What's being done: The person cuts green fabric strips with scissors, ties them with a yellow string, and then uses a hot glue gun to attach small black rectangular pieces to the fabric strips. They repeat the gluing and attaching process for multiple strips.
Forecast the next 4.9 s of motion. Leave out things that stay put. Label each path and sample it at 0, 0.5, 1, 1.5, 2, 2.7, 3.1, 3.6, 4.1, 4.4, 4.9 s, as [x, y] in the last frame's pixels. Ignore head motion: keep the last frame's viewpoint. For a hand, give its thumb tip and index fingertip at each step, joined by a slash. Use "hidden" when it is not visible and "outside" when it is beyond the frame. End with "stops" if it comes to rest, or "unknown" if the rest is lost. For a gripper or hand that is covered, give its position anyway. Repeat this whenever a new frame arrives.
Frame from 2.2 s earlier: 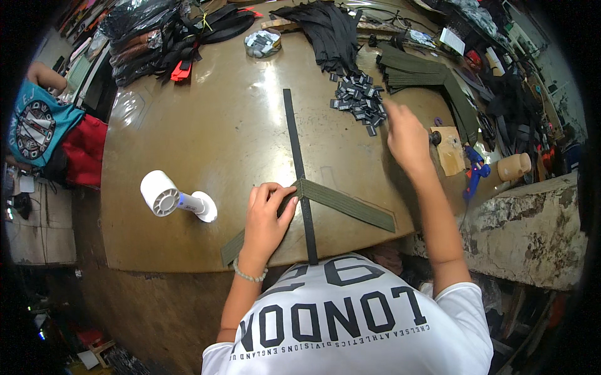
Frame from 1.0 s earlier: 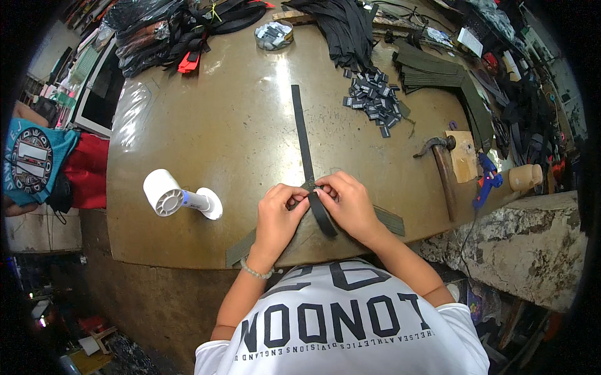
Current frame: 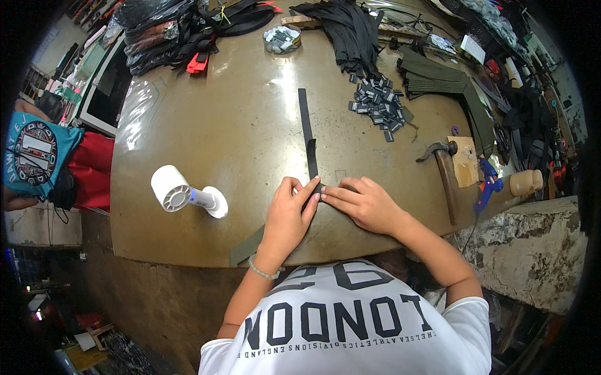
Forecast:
green V-shaped strip with black strap: [316, 189] [317, 190] [318, 190] [318, 190] [319, 179] [340, 198] [326, 180] stops
claw hammer with wooden handle: [446, 177] [446, 177] [447, 171] [363, 196] [434, 172] [442, 173] stops
blue hot glue gun: [490, 181] [490, 181] [490, 181] [490, 181] [490, 181] [490, 181] [490, 181] [490, 181] [490, 181] [490, 174] [366, 162]
left hand: [317, 199]/[317, 180] [317, 201]/[317, 181] [315, 196]/[312, 172] [291, 200]/[291, 178] [315, 195]/[307, 188] [328, 190]/[325, 184] [311, 181]/[307, 177] [314, 183]/[317, 172] [317, 186]/[323, 175] [317, 190]/[320, 180] [329, 207]/[318, 184]
right hand: [343, 207]/[325, 195] [347, 209]/[329, 195] [434, 179]/[445, 172] [356, 212]/[371, 210] [434, 180]/[443, 172] [341, 200]/[339, 205] [331, 202]/[321, 183] [334, 195]/[329, 185] [416, 216]/[425, 213] [485, 173]/[496, 175] [364, 173]/[376, 151]

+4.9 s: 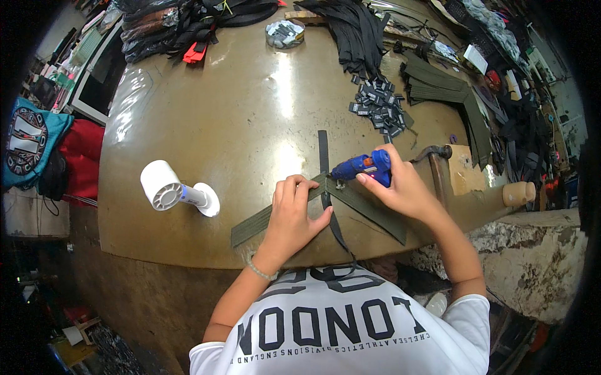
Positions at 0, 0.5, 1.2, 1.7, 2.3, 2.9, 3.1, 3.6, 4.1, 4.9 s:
green V-shaped strip with black strap: [325, 183] [326, 183] [323, 181] [323, 180] [323, 179] [337, 179] stops
blue hot glue gun: [366, 166] [367, 189] [473, 182] stops
bunch of gray and black labels: hidden hidden hidden hidden [288, 16] [305, 175] [306, 185] [306, 203] [326, 217] [299, 211]
left hand: [324, 209]/[314, 186] [309, 204]/[313, 184] [309, 201]/[318, 186] [311, 198]/[318, 187] [310, 188]/[315, 176] [301, 171]/[300, 166] [295, 183]/[294, 169] [294, 173]/[299, 172] [325, 201]/[335, 194] [296, 183]/[315, 191]
right hand: [363, 177]/[376, 155] [364, 202]/[377, 180] [473, 186]/[476, 197] [283, 37]/[288, 34] [287, 19]/[291, 19] [312, 173]/[308, 167] [323, 191]/[318, 186] [324, 238]/[322, 234] [345, 219]/[343, 215] [350, 205]/[343, 202]

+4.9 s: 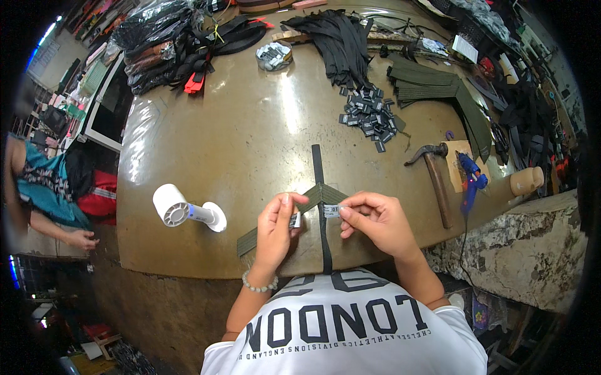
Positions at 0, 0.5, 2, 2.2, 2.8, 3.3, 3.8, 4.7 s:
green V-shaped strip with black strap: [321, 191] [321, 191] [321, 197] [321, 197] [323, 197] [322, 195] [323, 196] [347, 196]
claw hammer with wooden handle: [436, 180] [436, 180] [436, 180] [436, 180] [436, 180] [436, 180] [406, 178] [430, 186]
bunch of gray and black labels: [295, 221] [298, 232] [305, 205] [304, 204] [305, 208] [306, 208] [308, 209] [259, 155]
small light gray label: [332, 211] [331, 219] [323, 197] [322, 197] [319, 198] [260, 156] [207, 118] [207, 118]
left hand: [290, 196]/[309, 202] [326, 224]/[323, 218] [316, 200]/[309, 195] [316, 199]/[309, 194] [317, 201]/[312, 198] [324, 203]/[321, 184] [296, 195]/[298, 180] [337, 194]/[332, 190]
right hand: [341, 213]/[336, 210] [339, 220]/[333, 217] [339, 216]/[349, 216] [333, 221]/[343, 217] [326, 186]/[325, 183] [336, 138]/[337, 123] [395, 191]/[402, 183] [429, 186]/[431, 187]

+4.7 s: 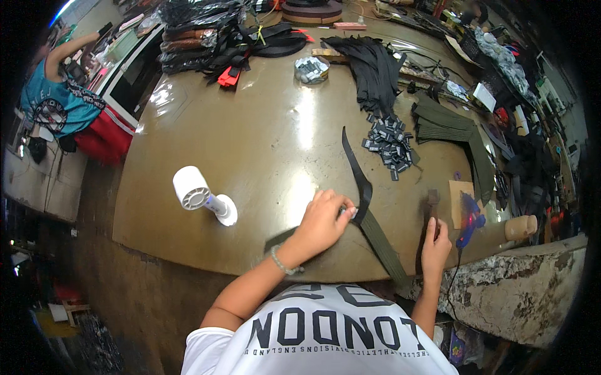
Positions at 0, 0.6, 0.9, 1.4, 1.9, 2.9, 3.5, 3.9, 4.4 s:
green V-shaped strip with black strap: [359, 215] [240, 108] stops
long black strap: hidden hidden hidden [380, 108] [358, 157] [325, 184] [327, 199] stops
blue hot glue gun: [470, 217] [470, 217] [470, 217] [470, 217] [470, 217] [470, 217] [470, 217] [481, 204] [372, 214]
bunch of gray and black labels: [280, 160] [260, 129] [275, 155] [309, 217] [316, 214] [300, 270] [314, 254] [302, 250] [303, 252]
left hand: [349, 211]/[344, 207] [266, 130]/[260, 125] [312, 143]/[300, 156] [318, 193]/[329, 200] [336, 211]/[332, 219] [314, 268]/[303, 270] [324, 259]/[327, 242] [323, 263]/[326, 240] [324, 266]/[326, 241]
right hand: [432, 219]/[433, 220] [438, 219]/[445, 218] [402, 130]/[409, 132] [383, 121]/[378, 123] [354, 158]/[344, 165] [327, 77]/[326, 81] [381, 201]/[398, 173] [467, 206]/[480, 202] [367, 227]/[377, 201]

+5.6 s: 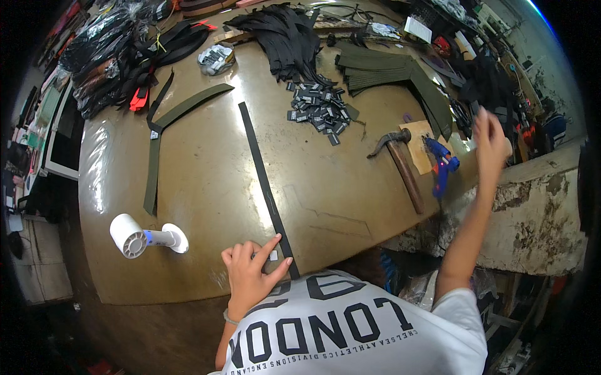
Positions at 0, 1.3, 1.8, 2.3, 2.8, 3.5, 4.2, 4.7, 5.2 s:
green V-shaped fabric strip: hidden [263, 176] [272, 204] stops
long black strap: [266, 187] [263, 200] [261, 191] stops
blue hot glue gun: [443, 161] [443, 161] [443, 161] [443, 161] [442, 146] [304, 188] [450, 157] stops
bunch of gray and black labels: [273, 255] [275, 253] [281, 256] hidden hidden hidden [244, 237] [235, 237] [257, 244]
small black label: hidden hidden hidden hidden hidden hidden hidden [333, 146] [283, 227]
left hand: [289, 263]/[278, 238] [290, 258]/[280, 235] [291, 260]/[282, 235] [276, 232]/[273, 217] [262, 221]/[263, 209] [264, 222]/[263, 210] [248, 224]/[254, 213] [242, 223]/[247, 213] [280, 232]/[279, 230]
right hand: [471, 112]/[468, 116] [269, 180]/[266, 165] [281, 207]/[278, 193] [282, 212]/[275, 195] [429, 147]/[443, 143] [305, 201]/[315, 174] [451, 164]/[458, 168] [333, 150]/[342, 149] [292, 237]/[288, 227]

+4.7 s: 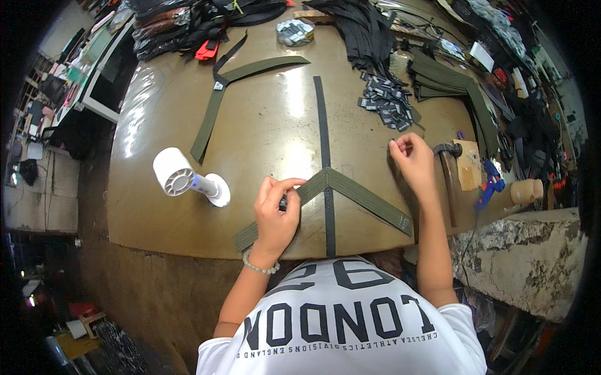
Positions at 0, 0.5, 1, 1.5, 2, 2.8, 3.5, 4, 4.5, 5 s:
green V-shaped fabric strip: [327, 178] [327, 178] [326, 189] [326, 188] [327, 189] [329, 188] [327, 187] [327, 190] [327, 188] [336, 170]
long black strap: [326, 161] [326, 161] [326, 161] [326, 161] [326, 167] [327, 163] [328, 157] [328, 157] [326, 156] [360, 141]
claw hammer with wooden handle: [450, 180] [450, 180] [450, 180] [450, 180] [450, 180] [450, 180] [450, 180] [365, 205] [386, 187] [437, 177]
bunch of gray and black labels: [284, 202] [304, 215] [298, 200] [304, 196] [307, 198] [311, 198] hidden hidden [306, 209] [315, 205]
small black label: [393, 142] [336, 203] [315, 192] [320, 188] [320, 191] [322, 191] [321, 190] [321, 190] [321, 190] hidden
left hand: [294, 190]/[303, 180] [331, 207]/[328, 206] [315, 194]/[304, 194] [319, 190]/[310, 184] [320, 192]/[319, 186] [325, 193]/[320, 183] [309, 187]/[313, 174] [307, 205]/[306, 200] [314, 206]/[307, 193] [336, 197]/[336, 199]
right hand: [392, 145]/[400, 147] [343, 214]/[342, 203] [352, 213]/[351, 205] [343, 249]/[335, 237] [339, 197]/[332, 188] [331, 178]/[330, 174] [360, 205]/[355, 181] [369, 211]/[376, 206] [390, 198]/[396, 188] [347, 180]/[344, 182]

